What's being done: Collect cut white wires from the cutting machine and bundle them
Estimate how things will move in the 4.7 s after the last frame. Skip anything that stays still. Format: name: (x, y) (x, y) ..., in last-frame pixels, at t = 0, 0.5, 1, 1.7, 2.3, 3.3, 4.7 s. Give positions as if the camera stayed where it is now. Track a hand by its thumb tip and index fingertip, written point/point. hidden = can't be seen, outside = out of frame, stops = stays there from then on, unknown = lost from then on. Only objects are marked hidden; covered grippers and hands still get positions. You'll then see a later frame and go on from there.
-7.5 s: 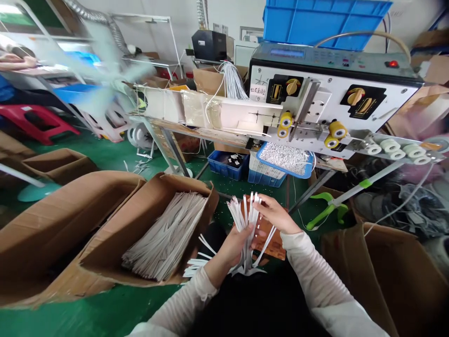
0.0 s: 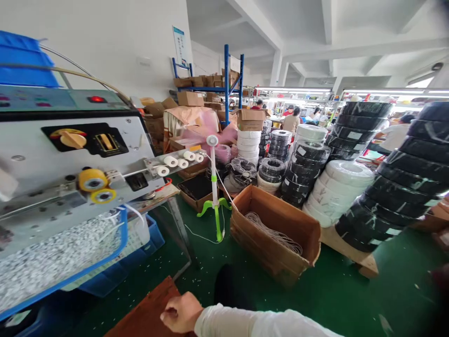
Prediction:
right hand: (163, 319)/(165, 321) (164, 326)/(164, 329) outside outside outside unknown

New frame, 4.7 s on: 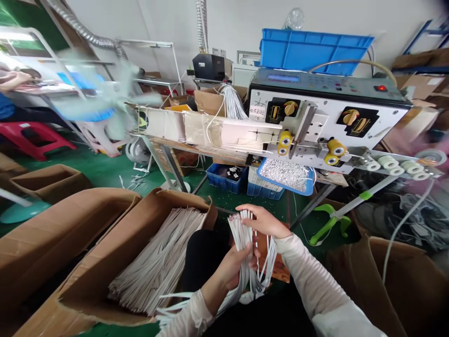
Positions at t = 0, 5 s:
right hand: (243, 221)/(235, 210) (290, 238)/(285, 240)

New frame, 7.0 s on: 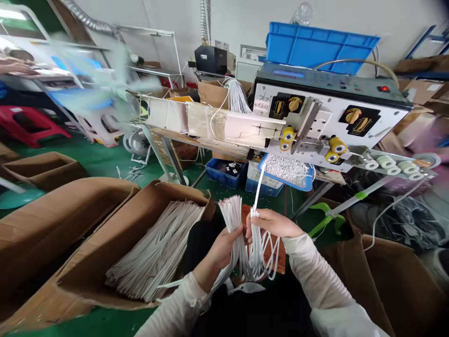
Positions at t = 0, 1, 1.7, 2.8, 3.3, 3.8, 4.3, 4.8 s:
large bundle of white wires: (237, 240) (241, 248) (240, 247) (235, 244) (234, 242) (242, 245) (244, 249) (254, 260)
small bunch of white wires: hidden hidden (243, 143) (245, 143) (249, 150) (253, 245) hidden hidden
left hand: (246, 226)/(245, 231) (248, 232)/(248, 240) (246, 229)/(248, 228) (243, 234)/(244, 232) (241, 232)/(244, 233) (249, 233)/(250, 232) (251, 241)/(254, 242) (266, 253)/(266, 252)
right hand: (250, 219)/(249, 229) (261, 205)/(255, 206) (247, 234)/(256, 243) (264, 145)/(264, 145) (271, 156)/(263, 155) (245, 220)/(245, 229) (244, 216)/(239, 203) (256, 226)/(253, 212)

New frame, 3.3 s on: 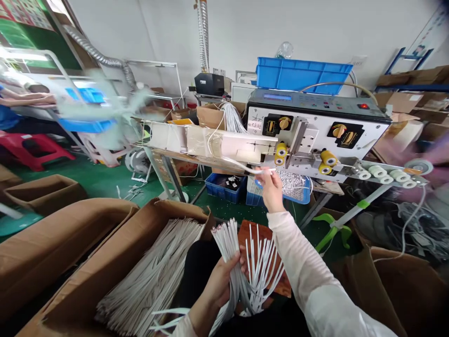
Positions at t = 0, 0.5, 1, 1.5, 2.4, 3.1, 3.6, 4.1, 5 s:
large bundle of white wires: (234, 262) (241, 265) (244, 270) (255, 282) (160, 143) (250, 196) (213, 228) (228, 263) (226, 261)
small bunch of white wires: (244, 168) (253, 265) hidden hidden hidden hidden hidden hidden hidden
left hand: (240, 251)/(243, 252) (248, 251)/(250, 250) (251, 260)/(254, 262) (267, 274)/(267, 272) (170, 124)/(173, 122) (270, 167)/(263, 173) (194, 200)/(187, 201) (223, 242)/(220, 241) (226, 241)/(225, 238)
right hand: (266, 172)/(258, 171) (243, 238)/(245, 248) (243, 234)/(238, 219) (255, 244)/(252, 229) (270, 281)/(265, 275) (239, 256)/(237, 214) (289, 289)/(281, 272) unknown

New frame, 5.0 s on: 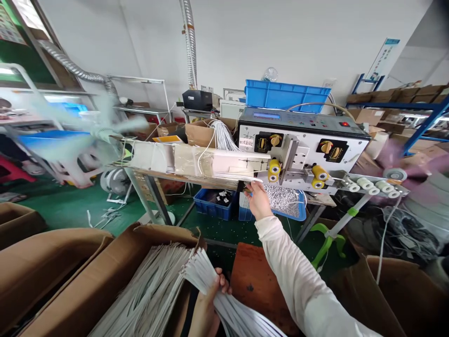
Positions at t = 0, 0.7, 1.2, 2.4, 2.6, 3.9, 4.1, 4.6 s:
large bundle of white wires: (223, 301) (240, 305) (261, 304) (300, 236) (314, 225) (260, 187) (241, 205) (207, 238)
small bunch of white wires: (236, 178) (235, 238) (264, 279) hidden hidden hidden hidden hidden
left hand: (221, 276)/(220, 270) (237, 271)/(237, 268) (262, 272)/(264, 266) (312, 207)/(310, 209) (327, 192)/(334, 194) (279, 191)/(283, 194) (257, 201)/(258, 206) (231, 232)/(221, 233)
right hand: (252, 181)/(252, 180) (254, 243)/(249, 251) (252, 247)/(250, 251) (301, 259)/(285, 221) (304, 254)/(297, 205) (270, 260)/(270, 257) (269, 263)/(269, 259) (272, 265)/(270, 254)

